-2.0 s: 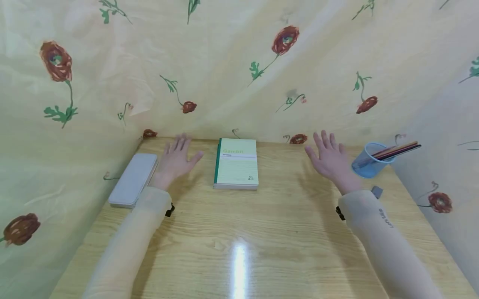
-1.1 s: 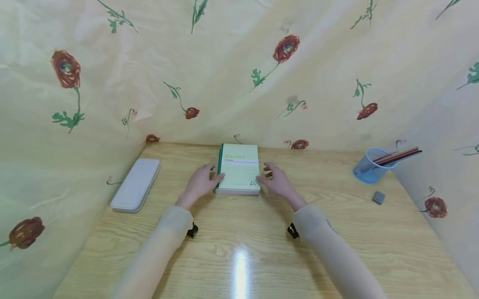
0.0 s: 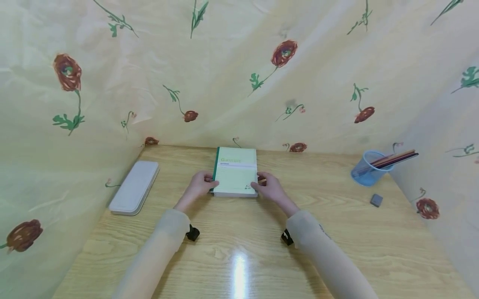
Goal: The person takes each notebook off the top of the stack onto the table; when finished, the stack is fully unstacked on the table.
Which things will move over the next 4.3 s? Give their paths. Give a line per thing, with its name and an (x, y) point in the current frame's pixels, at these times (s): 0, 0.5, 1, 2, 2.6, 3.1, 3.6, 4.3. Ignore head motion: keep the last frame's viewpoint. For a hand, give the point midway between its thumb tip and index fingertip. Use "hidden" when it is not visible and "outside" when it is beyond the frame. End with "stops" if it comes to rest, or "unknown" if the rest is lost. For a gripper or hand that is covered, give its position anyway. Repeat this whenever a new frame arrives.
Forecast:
light green notebook: (235, 170) (220, 171) (196, 169) (192, 174) stops
left hand: (224, 180) (207, 179) (182, 178) (177, 184) (180, 181) (211, 175) (225, 182) (225, 182)

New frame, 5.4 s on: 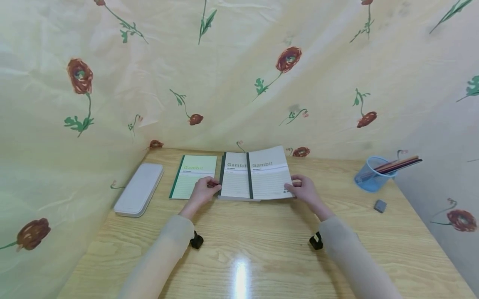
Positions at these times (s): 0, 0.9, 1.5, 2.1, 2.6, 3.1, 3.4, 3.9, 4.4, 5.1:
gray notebook: (269, 173) (283, 180) stops
gray notebook: (238, 175) (238, 175) (238, 175) (238, 175) (238, 175) (238, 175) (238, 175) (243, 176) (264, 172) (323, 178)
right hand: (295, 182) (308, 190) (308, 192) (308, 187) (282, 183) (266, 189) (264, 191) (268, 188) (290, 182) (350, 189)

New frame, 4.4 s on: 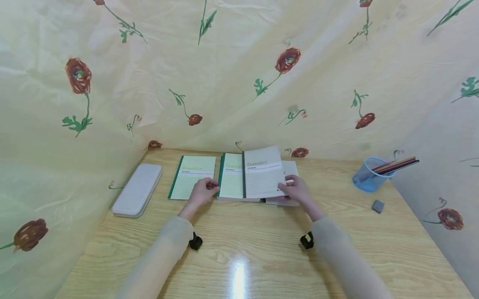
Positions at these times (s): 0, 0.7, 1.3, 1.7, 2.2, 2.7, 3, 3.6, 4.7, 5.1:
gray notebook: (263, 172) (321, 178) (325, 183) stops
right hand: (289, 182) (348, 189) (356, 194) (356, 196) (357, 197) (333, 185) (308, 180) (276, 182) (264, 192) (264, 190)

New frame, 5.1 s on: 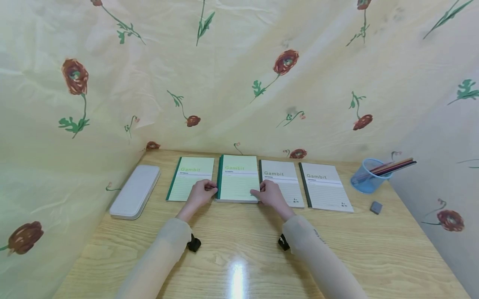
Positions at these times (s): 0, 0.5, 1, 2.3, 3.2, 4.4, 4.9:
light green notebook: (239, 178) (245, 178) (258, 177) (334, 206) (348, 244) (348, 250) (347, 250)
right hand: (263, 192) (269, 188) (285, 185) (366, 224) (383, 265) (382, 273) (382, 271)

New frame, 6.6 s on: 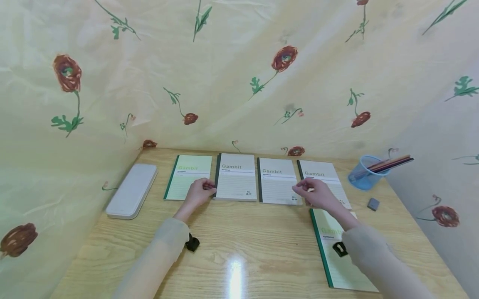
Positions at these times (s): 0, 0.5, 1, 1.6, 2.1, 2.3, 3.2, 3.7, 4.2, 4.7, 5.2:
gray notebook: (236, 176) (236, 176) (236, 176) (236, 176) (239, 176) (241, 176) (266, 182) (285, 204) (290, 232) (291, 242) (289, 243)
right hand: (302, 189) (270, 183) (260, 187) (261, 187) (262, 186) (265, 185) (292, 190) (312, 215) (319, 243) (319, 254) (317, 257)

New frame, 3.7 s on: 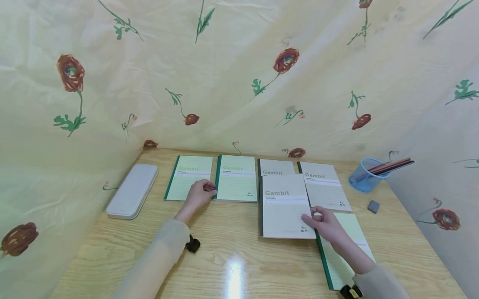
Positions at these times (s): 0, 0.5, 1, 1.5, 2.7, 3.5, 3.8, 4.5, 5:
gray notebook: (286, 205) (291, 234) (291, 243) stops
right hand: (312, 216) (320, 245) (319, 256) (318, 258) (322, 254) (292, 207) (278, 195) (263, 187) (259, 189)

